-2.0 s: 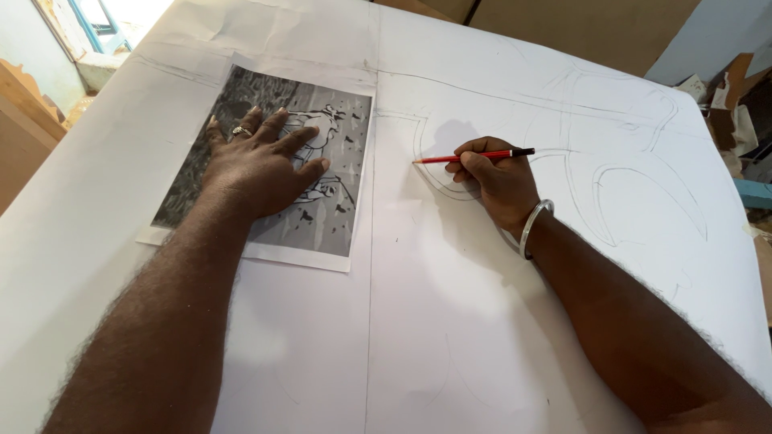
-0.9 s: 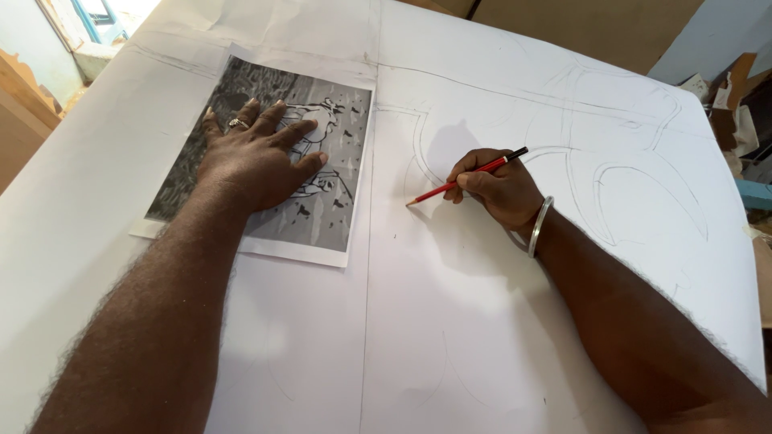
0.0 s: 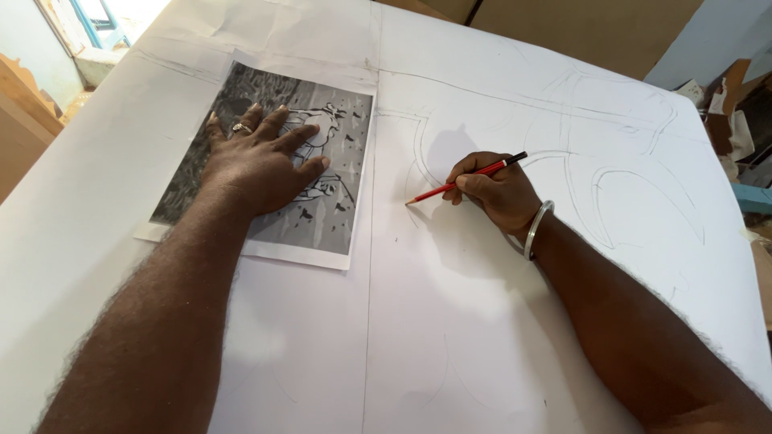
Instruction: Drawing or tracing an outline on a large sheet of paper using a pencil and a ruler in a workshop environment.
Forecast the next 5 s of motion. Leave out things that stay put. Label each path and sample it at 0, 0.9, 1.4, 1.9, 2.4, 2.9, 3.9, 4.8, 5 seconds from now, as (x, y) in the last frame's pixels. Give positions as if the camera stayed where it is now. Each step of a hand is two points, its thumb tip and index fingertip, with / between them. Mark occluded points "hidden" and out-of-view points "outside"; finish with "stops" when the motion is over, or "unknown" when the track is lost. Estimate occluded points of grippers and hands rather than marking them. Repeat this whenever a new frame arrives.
red pencil with black end: (467, 180) (481, 150) (472, 150) (470, 153) (469, 153) (469, 156) (465, 161) (461, 169) (461, 167)
right hand: (460, 183)/(454, 184) (471, 150)/(462, 151) (463, 148)/(455, 148) (461, 152)/(452, 152) (461, 151)/(453, 152) (462, 153)/(453, 154) (460, 158)/(451, 157) (453, 170)/(446, 168) (452, 167)/(446, 166)

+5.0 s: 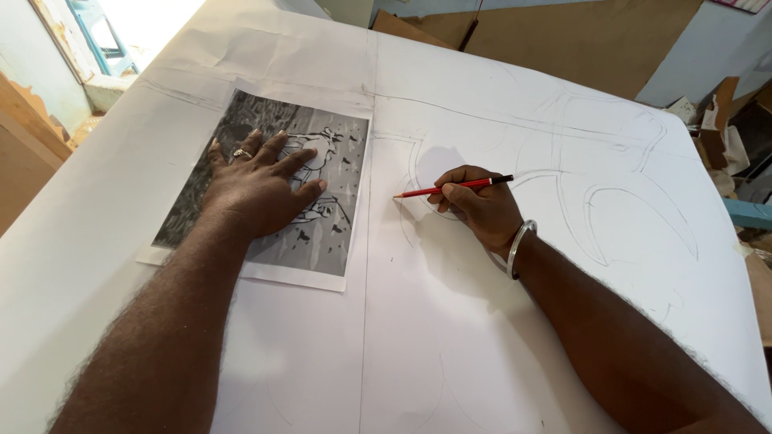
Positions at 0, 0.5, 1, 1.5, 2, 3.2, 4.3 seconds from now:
red pencil with black end: (454, 187) (466, 174) (465, 174) (463, 174) (467, 169) (465, 206) (460, 206)
right hand: (446, 188)/(440, 187) (460, 173)/(450, 171) (461, 173)/(450, 171) (460, 170)/(450, 170) (462, 168)/(453, 164) (462, 206)/(458, 209) (457, 205)/(452, 209)

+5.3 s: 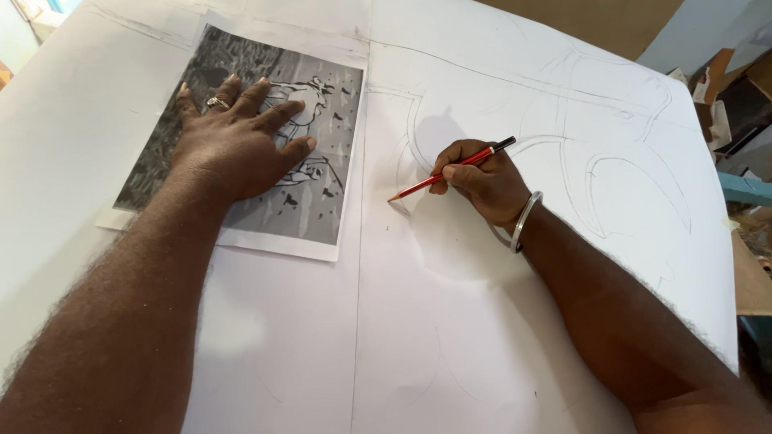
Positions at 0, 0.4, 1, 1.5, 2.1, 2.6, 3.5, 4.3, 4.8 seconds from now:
red pencil with black end: (452, 170) (447, 165) (445, 153) (453, 141) (456, 146) (458, 161) (463, 156) (457, 158) (456, 158)
right hand: (446, 171)/(441, 173) (441, 167)/(435, 170) (439, 156)/(427, 155) (444, 141)/(435, 138) (456, 142)/(447, 141) (454, 165)/(439, 163) (447, 186)/(442, 187) (441, 181)/(433, 182) (437, 178)/(429, 178)

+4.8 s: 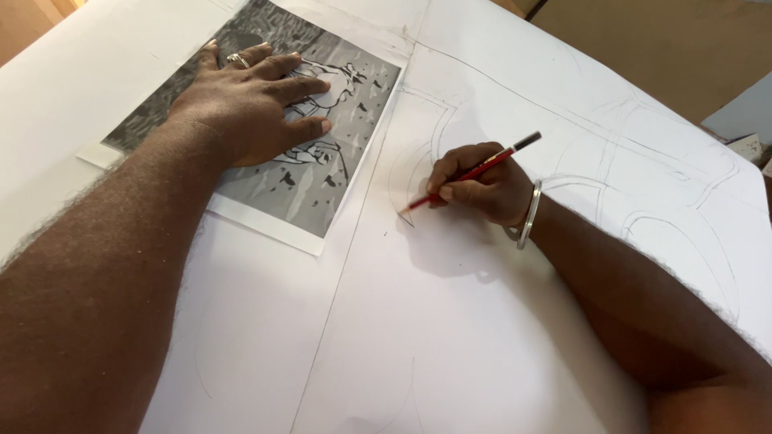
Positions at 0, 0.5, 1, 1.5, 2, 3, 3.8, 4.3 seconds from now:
red pencil with black end: (470, 175) (464, 171) (461, 167) (466, 173) (458, 166) (458, 160) (462, 155) (465, 165)
right hand: (446, 192)/(438, 190) (441, 186)/(430, 186) (436, 183)/(425, 181) (450, 184)/(441, 181) (439, 175)/(429, 176) (438, 169)/(427, 170) (440, 161)/(430, 160) (450, 165)/(439, 162)

